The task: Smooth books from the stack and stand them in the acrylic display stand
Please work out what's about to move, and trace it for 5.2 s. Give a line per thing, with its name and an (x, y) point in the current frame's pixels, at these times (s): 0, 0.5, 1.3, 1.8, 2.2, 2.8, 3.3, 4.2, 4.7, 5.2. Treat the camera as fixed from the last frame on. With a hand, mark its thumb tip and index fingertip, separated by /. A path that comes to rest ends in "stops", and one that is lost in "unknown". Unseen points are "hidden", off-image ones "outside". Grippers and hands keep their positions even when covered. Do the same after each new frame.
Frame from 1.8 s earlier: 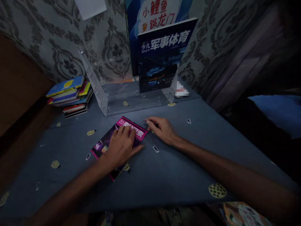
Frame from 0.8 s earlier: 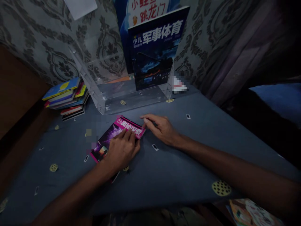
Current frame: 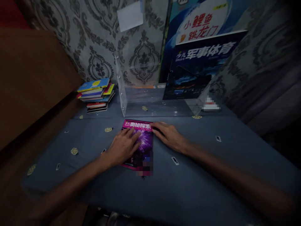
pink and purple book: (136, 144) (137, 137) (136, 136) (137, 136) (136, 136) (135, 136) (134, 137) (127, 144) (128, 138) (128, 139)
left hand: (139, 143)/(141, 132) (139, 135)/(138, 126) (144, 159)/(147, 149) (146, 155)/(149, 152) (146, 159)/(146, 151) (143, 162)/(146, 151) (126, 137)/(127, 128) (139, 144)/(134, 132) (146, 146)/(142, 143) (147, 148)/(142, 143)
right hand: (152, 130)/(146, 128) (148, 127)/(143, 123) (153, 141)/(144, 138) (155, 145)/(147, 143) (154, 151)/(145, 150) (153, 161)/(146, 162) (147, 144)/(142, 143) (152, 134)/(146, 132) (159, 131)/(152, 128) (156, 137)/(150, 135)

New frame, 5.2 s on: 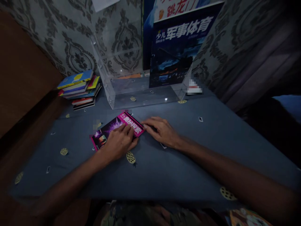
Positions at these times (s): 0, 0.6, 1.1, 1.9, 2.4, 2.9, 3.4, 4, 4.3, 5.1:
pink and purple book: (118, 131) (117, 140) (130, 103) (127, 137) (128, 133) (130, 134) (130, 133) (129, 132) (126, 135) (123, 135)
left hand: (137, 137)/(132, 133) (121, 129)/(114, 126) (113, 97)/(109, 99) (129, 134)/(131, 128) (140, 147)/(138, 130) (141, 144)/(139, 135) (142, 141)/(141, 135) (142, 145)/(140, 135) (121, 137)/(125, 132) (119, 159)/(123, 148)
right hand: (144, 125)/(138, 125) (142, 128)/(137, 125) (156, 104)/(151, 101) (121, 160)/(118, 162) (151, 130)/(145, 130) (156, 126)/(150, 131) (157, 125)/(152, 130) (154, 133)/(155, 138) (150, 138)/(147, 135) (138, 137)/(130, 133)

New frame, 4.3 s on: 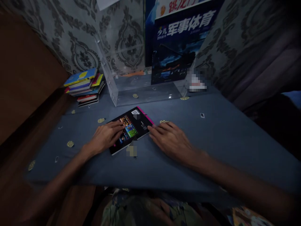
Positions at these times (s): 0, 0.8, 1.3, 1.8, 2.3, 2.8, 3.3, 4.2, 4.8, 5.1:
pink and purple book: (128, 129) (124, 129) (123, 130) (125, 127) (127, 125) (125, 128) (127, 130) (126, 131) (133, 162) (133, 169)
left hand: (123, 131)/(126, 127) (121, 152)/(125, 142) (119, 149)/(124, 143) (124, 140)/(132, 136) (145, 119)/(150, 114) (126, 118)/(132, 112) (127, 120)/(130, 113) (127, 121)/(129, 112) (136, 146)/(141, 134) (130, 143)/(139, 139)
right hand: (150, 133)/(147, 129) (139, 131)/(131, 127) (133, 147)/(124, 145) (132, 161)/(124, 158) (133, 162)/(125, 158) (136, 158)/(139, 161) (138, 128)/(132, 120) (141, 162)/(133, 142) (153, 194)/(139, 184) (157, 195)/(138, 188)

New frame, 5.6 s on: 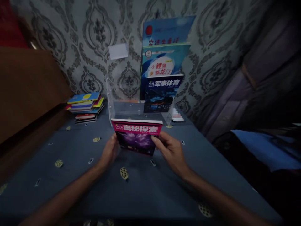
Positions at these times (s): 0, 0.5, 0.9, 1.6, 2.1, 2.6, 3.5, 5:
pink and purple book: (136, 136) (138, 128) (142, 128) (165, 78) (163, 83) (161, 93) stops
left hand: (113, 134)/(127, 130) (124, 127)/(132, 123) (136, 130)/(134, 124) (161, 84)/(148, 76) (161, 87)/(148, 80) (156, 92)/(150, 87) (146, 97)/(148, 96) (144, 98)/(145, 97)
right hand: (151, 136)/(150, 141) (152, 131)/(148, 133) (154, 133)/(151, 132) (175, 85)/(171, 84) (173, 88)/(171, 91) (170, 96)/(173, 97) (173, 94)/(171, 90) (174, 92)/(171, 90)

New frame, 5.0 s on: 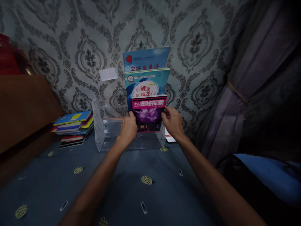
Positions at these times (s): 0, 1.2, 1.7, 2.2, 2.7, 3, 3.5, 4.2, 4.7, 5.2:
blue book with yellow patch: (73, 117) (73, 117) (73, 117) (73, 117) (73, 117) (72, 118) (73, 119) (64, 175) (73, 178) (107, 195)
left hand: (132, 119)/(133, 118) (134, 118)/(133, 117) (133, 119)/(133, 117) (133, 121)/(132, 119) (93, 125)/(96, 121) (80, 123)/(78, 117) (83, 124)/(83, 122) (26, 213)/(49, 193) (71, 170)/(73, 159) (104, 180)/(107, 166)
right hand: (162, 113)/(159, 110) (162, 113)/(160, 109) (164, 113)/(162, 106) (163, 118)/(163, 111) (163, 133)/(167, 123) (156, 152)/(157, 143) (152, 160)/(151, 152) (150, 163)/(149, 157) (150, 163)/(148, 158) (149, 165)/(146, 160)

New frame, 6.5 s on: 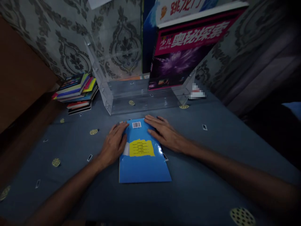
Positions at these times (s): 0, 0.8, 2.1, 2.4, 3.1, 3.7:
blue book with yellow patch: (142, 149) (145, 152) (139, 154) (139, 155) (134, 153) (133, 146)
left hand: (125, 135)/(129, 125) (149, 133)/(151, 123) (149, 131)/(146, 129) (148, 130)/(145, 130) (132, 186)/(144, 153) (139, 170)/(142, 155)
right hand: (147, 130)/(141, 120) (155, 116)/(145, 112) (163, 111)/(153, 110) (164, 113)/(154, 110) (151, 124)/(147, 126) (146, 135)/(138, 131)

